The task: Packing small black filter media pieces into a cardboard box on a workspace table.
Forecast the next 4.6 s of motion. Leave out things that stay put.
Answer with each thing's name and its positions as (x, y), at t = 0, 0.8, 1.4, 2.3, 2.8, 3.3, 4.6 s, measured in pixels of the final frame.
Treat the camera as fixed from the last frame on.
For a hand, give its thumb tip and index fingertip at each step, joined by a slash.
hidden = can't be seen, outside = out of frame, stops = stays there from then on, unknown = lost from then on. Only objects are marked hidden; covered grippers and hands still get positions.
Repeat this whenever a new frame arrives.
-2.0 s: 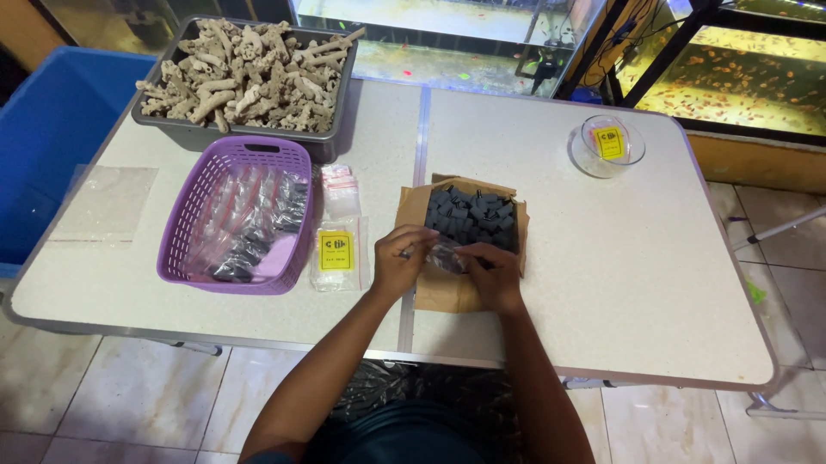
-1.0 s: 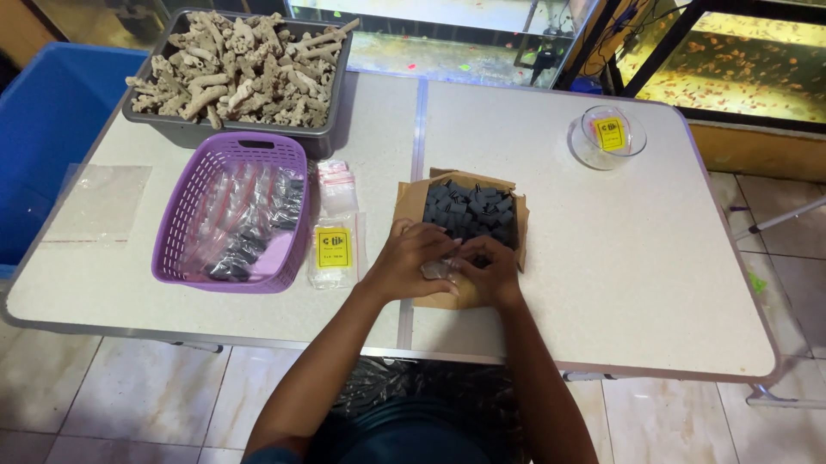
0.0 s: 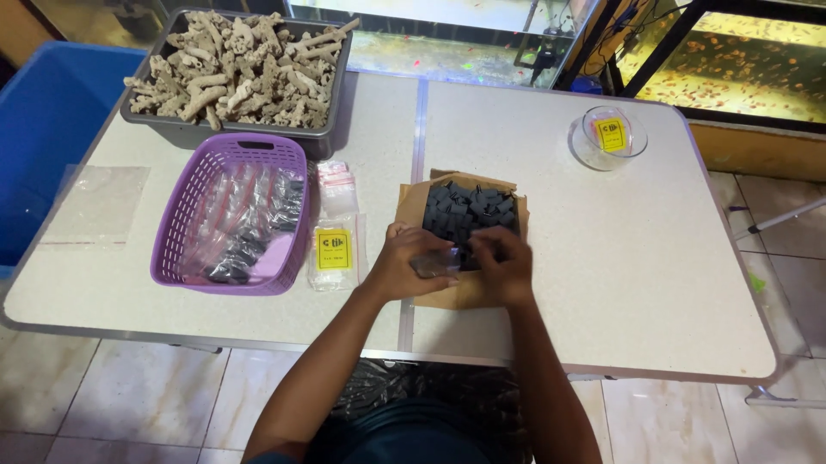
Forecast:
small clear zip bag: (438, 262) (436, 258) (440, 249) (447, 247) (443, 251) (444, 252) (458, 242)
handful of black filter media pieces: hidden (491, 224) (484, 237) (471, 243) (456, 248) hidden hidden
left hand: (456, 283)/(452, 246) (460, 278)/(451, 241) (466, 266)/(451, 231) (466, 265)/(452, 230) (463, 262)/(453, 236) (462, 264)/(454, 238) (457, 265)/(447, 229)
right hand: (475, 242)/(475, 234) (487, 229)/(489, 207) (484, 239)/(494, 214) (473, 246)/(485, 233) (467, 245)/(458, 245) (458, 255)/(444, 253) (456, 252)/(477, 221)

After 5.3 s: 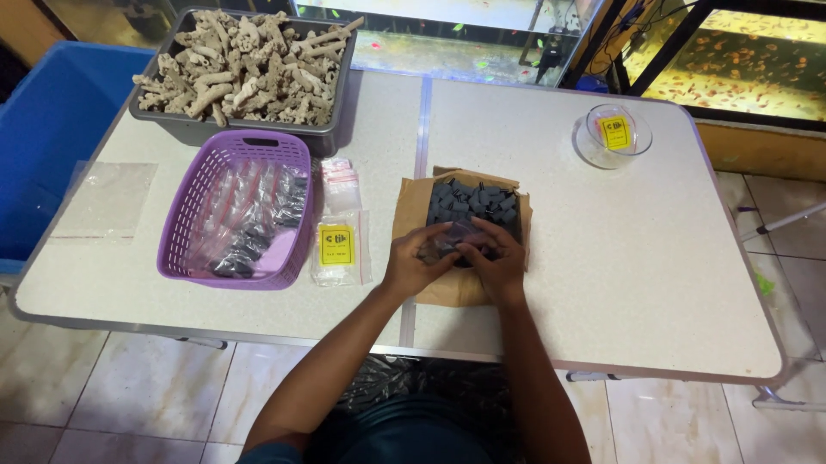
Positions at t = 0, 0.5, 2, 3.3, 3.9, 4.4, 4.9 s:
left hand: (458, 255)/(449, 224) (460, 255)/(454, 231) (460, 255)/(456, 239) (454, 241)/(452, 235) (449, 242)/(451, 236) (449, 243)/(456, 234) (453, 246)/(458, 237)
right hand: (458, 247)/(474, 217) (461, 245)/(476, 219) (461, 239)/(462, 236) (469, 239)/(470, 232) (465, 239)/(465, 235) stops

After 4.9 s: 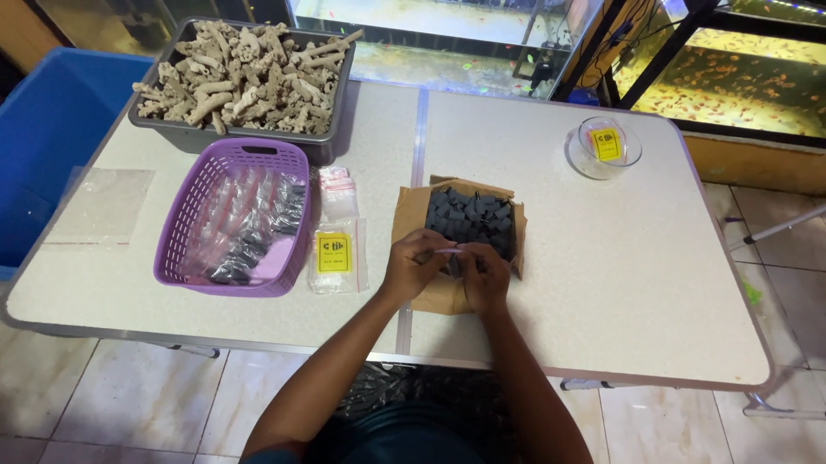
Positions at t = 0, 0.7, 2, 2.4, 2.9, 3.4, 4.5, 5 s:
small clear zip bag: (450, 259) (451, 259) (450, 265) (448, 269) (445, 252) (445, 255) (441, 258) (336, 228)
handful of black filter media pieces: (453, 268) (452, 268) (450, 274) (447, 278) (446, 265) hidden (441, 266) (345, 227)
left hand: (450, 253)/(454, 245) (454, 255)/(453, 243) (453, 256)/(452, 252) (453, 255)/(450, 255) (436, 239)/(438, 234) (441, 250)/(447, 239) (442, 252)/(443, 244) (333, 235)/(333, 215)
right hand: (461, 248)/(461, 246) (461, 247)/(460, 246) (460, 251)/(458, 252) (459, 251)/(455, 257) (444, 256)/(448, 257) (436, 260)/(445, 251) stops

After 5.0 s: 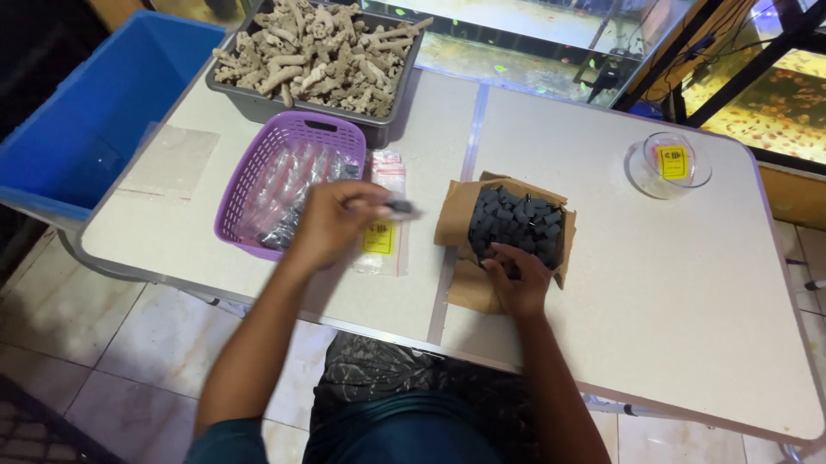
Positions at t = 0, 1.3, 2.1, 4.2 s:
left hand: (389, 214)/(392, 195) (341, 216)/(342, 214) (327, 197)/(323, 197) (574, 370)/(537, 303)

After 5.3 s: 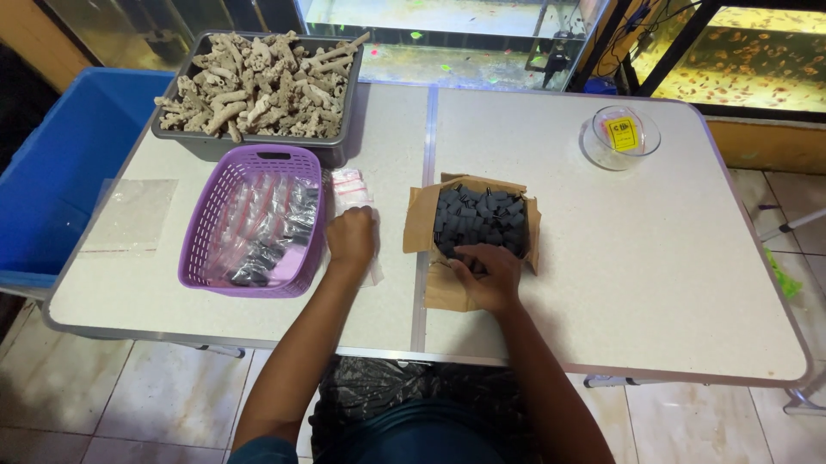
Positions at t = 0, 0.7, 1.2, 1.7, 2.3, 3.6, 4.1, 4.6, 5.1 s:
small clear zip bag: (351, 197) (451, 248) (461, 239) (463, 247) (466, 242) (466, 243) (460, 237) stops
left hand: (369, 225)/(366, 224) (436, 228)/(444, 222) (456, 233)/(447, 219) (476, 253)/(461, 250) (470, 251)/(465, 245) (466, 252)/(463, 250) (465, 251)/(461, 254) (461, 249)/(458, 252) (467, 254)/(460, 255)
right hand: (450, 262)/(456, 250) (461, 254)/(459, 244) (478, 241)/(472, 252) (468, 244)/(468, 245) (468, 247)/(472, 252) (472, 245)/(469, 247) (469, 249)/(471, 258) (472, 251)/(474, 260) (466, 251)/(459, 245)

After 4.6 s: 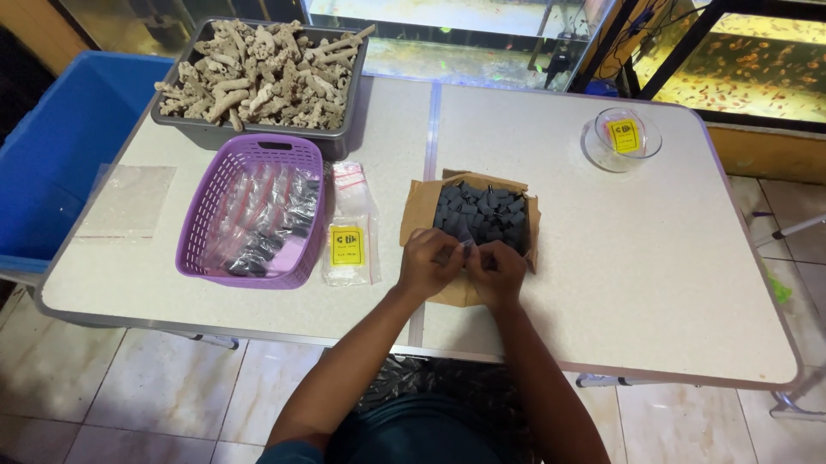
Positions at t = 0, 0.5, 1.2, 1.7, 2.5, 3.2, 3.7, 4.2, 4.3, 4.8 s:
small clear zip bag: (465, 238) (461, 234) (472, 241) (464, 251) (465, 268) (460, 268) stops
left hand: (463, 245)/(460, 248) (469, 250)/(462, 251) (480, 265)/(468, 225) (476, 270)/(470, 228) (478, 279)/(473, 253) (476, 279)/(473, 253) (474, 277)/(474, 252) (474, 278)/(473, 248) (472, 276)/(473, 248) (471, 272)/(471, 246)
right hand: (473, 247)/(475, 257) (468, 247)/(462, 241) (479, 241)/(487, 236) (478, 252)/(473, 243) (478, 265)/(464, 268) (461, 274)/(462, 266) (465, 269)/(464, 260) (463, 259)/(463, 259) stops

